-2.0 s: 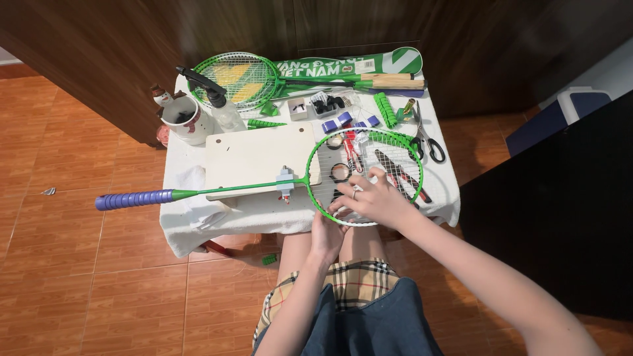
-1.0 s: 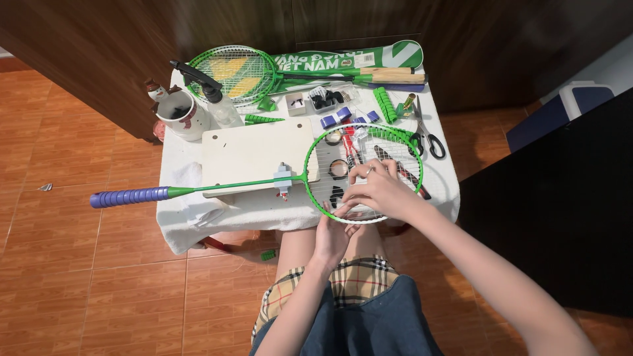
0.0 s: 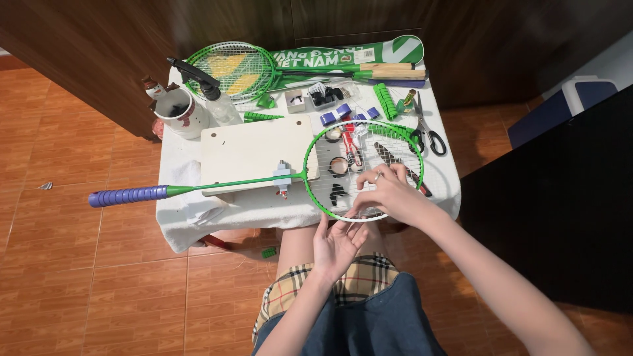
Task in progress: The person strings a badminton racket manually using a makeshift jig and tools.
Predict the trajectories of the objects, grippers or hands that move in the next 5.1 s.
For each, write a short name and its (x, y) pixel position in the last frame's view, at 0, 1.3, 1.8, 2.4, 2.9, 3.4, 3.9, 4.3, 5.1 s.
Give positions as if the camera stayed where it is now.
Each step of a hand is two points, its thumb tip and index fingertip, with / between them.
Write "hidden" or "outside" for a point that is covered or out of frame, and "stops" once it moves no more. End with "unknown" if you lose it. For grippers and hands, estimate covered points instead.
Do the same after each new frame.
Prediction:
thin white racket string: (351, 214) (370, 211) (365, 212) (363, 215) (363, 216) (363, 216) (370, 218) (383, 237) (435, 248)
left hand: (323, 212)/(354, 211) (339, 217)/(363, 210) (358, 226)/(360, 212) (368, 229)/(371, 214) (364, 225)/(370, 217) (363, 225)/(371, 217) (377, 225)/(382, 225) (389, 247)/(389, 250) (348, 212)/(366, 217)
right hand: (366, 207)/(358, 210) (377, 205)/(376, 203) (385, 206)/(377, 201) (376, 203)/(376, 203) (373, 203)/(371, 204) (375, 205)/(372, 205) (368, 213)/(359, 208) (383, 234)/(380, 231) (541, 283)/(541, 281)

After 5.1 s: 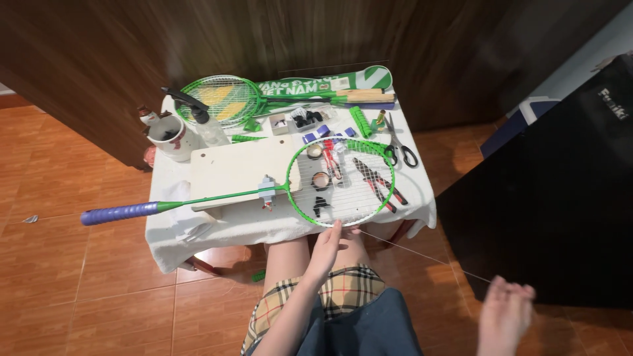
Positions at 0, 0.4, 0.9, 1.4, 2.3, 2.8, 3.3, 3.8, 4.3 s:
thin white racket string: (420, 255) (406, 286) (377, 254) (381, 258) (374, 247) (375, 244) (363, 235) (363, 233) (358, 206)
left hand: (337, 221)/(355, 227) (360, 240)/(365, 250) unknown
right hand: (523, 287)/(522, 285) (444, 248)/(435, 241) (369, 229)/(363, 235) (373, 234)/(363, 234) (415, 288)/(413, 292) (450, 273)/(463, 265) (370, 245)/(368, 239) (410, 166)/(413, 161) (353, 140)/(353, 144)

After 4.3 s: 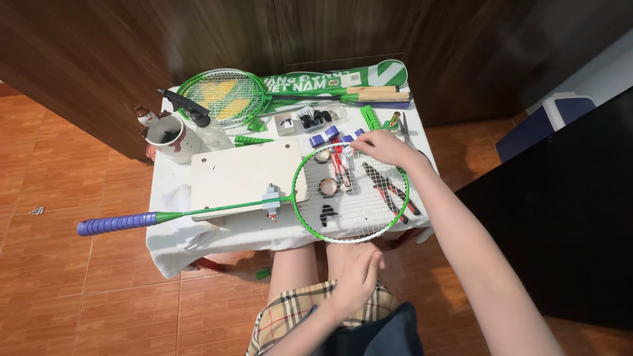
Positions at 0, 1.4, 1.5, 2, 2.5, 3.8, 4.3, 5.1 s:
thin white racket string: (360, 220) (352, 227) (352, 225) (352, 218) (352, 216) (349, 246) (355, 255) (353, 256)
left hand: (384, 261)/(381, 269) (333, 235)/(331, 251) (334, 236)/(332, 251) (338, 239)/(333, 252) (336, 237)/(334, 253) (334, 248)/(330, 260) (323, 249)/(327, 266) (326, 247)/(329, 265)
right hand: (354, 146)/(354, 148) (379, 215)/(361, 221) (378, 212)/(360, 216) (378, 195)/(360, 197) (374, 186)/(356, 188) (397, 224)/(378, 208) (361, 260)/(368, 266) (358, 260)/(366, 267)

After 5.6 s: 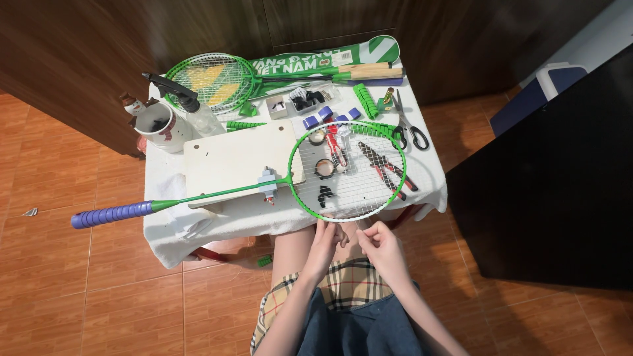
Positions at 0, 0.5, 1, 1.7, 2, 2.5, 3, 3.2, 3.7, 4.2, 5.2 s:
thin white racket string: (354, 229) (353, 225) (354, 223) (350, 219) (350, 218) (350, 218) (359, 220) (358, 219) (347, 217) (345, 204) (343, 206)
left hand: (332, 221)/(336, 228) (345, 228)/(356, 216) (344, 228)/(353, 214) (345, 231)/(352, 222) (343, 234)/(348, 220) (330, 227)/(344, 214) (332, 226)/(349, 209) (331, 224)/(348, 208) (331, 226)/(347, 215) (330, 224)/(345, 207) (317, 225)/(334, 203)
right hand: (358, 234)/(365, 241) (358, 230)/(363, 236) (359, 225)/(365, 222) (356, 223)/(354, 211) (356, 222)/(351, 211) (353, 222)/(353, 210) (364, 231)/(371, 215) (363, 226)/(368, 212) (352, 212)/(352, 208) (347, 194)/(350, 184) (349, 205)/(344, 199)

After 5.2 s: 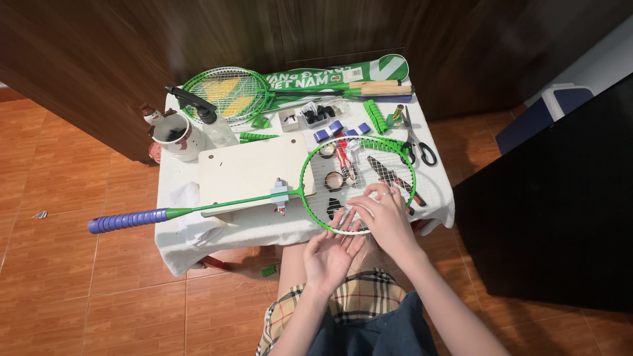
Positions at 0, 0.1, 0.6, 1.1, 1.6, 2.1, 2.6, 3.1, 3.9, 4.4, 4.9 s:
left hand: (325, 231)/(341, 210) (325, 229)/(344, 210) (329, 225)/(351, 210) (327, 228)/(347, 212) (329, 230)/(348, 210) (329, 227)/(348, 212) (322, 226)/(336, 203) (326, 227)/(344, 201) (326, 225)/(339, 198) (326, 221)/(336, 195) (326, 215)/(345, 193)
right hand: (355, 212)/(351, 206) (351, 209)/(347, 205) (352, 206)/(354, 198) (350, 213)/(350, 209) (351, 209)/(351, 204) (350, 213)/(348, 206) (351, 209)/(348, 202) (344, 193)/(345, 192) (345, 202)/(345, 198) (345, 193)/(343, 188) (344, 181)/(347, 177)

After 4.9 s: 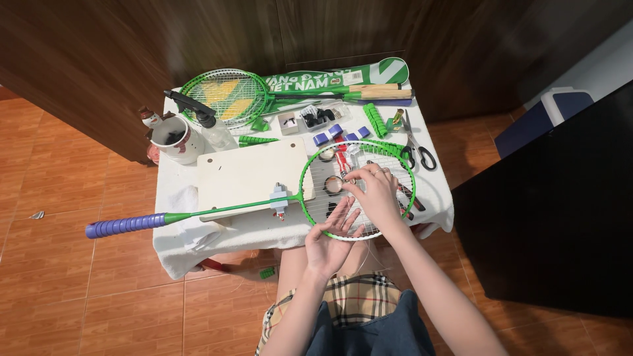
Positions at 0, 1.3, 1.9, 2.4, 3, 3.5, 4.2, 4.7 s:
thin white racket string: (352, 208) (350, 209) (348, 205) (350, 203) (343, 200) (346, 197) (349, 196) (349, 191)
left hand: (327, 222)/(345, 199) (325, 221)/(334, 193) (323, 215)/(339, 190) (300, 223)/(323, 205) (308, 204)/(328, 187) (310, 195)/(336, 181) (309, 194)/(334, 181) (309, 189)/(332, 174)
right hand: (344, 188)/(348, 183) (345, 199)/(345, 195) (336, 192)/(336, 188) (339, 189)/(344, 184) (337, 190)/(338, 187) (334, 180)/(333, 175) (336, 183)/(338, 180) (336, 173)/(336, 168)

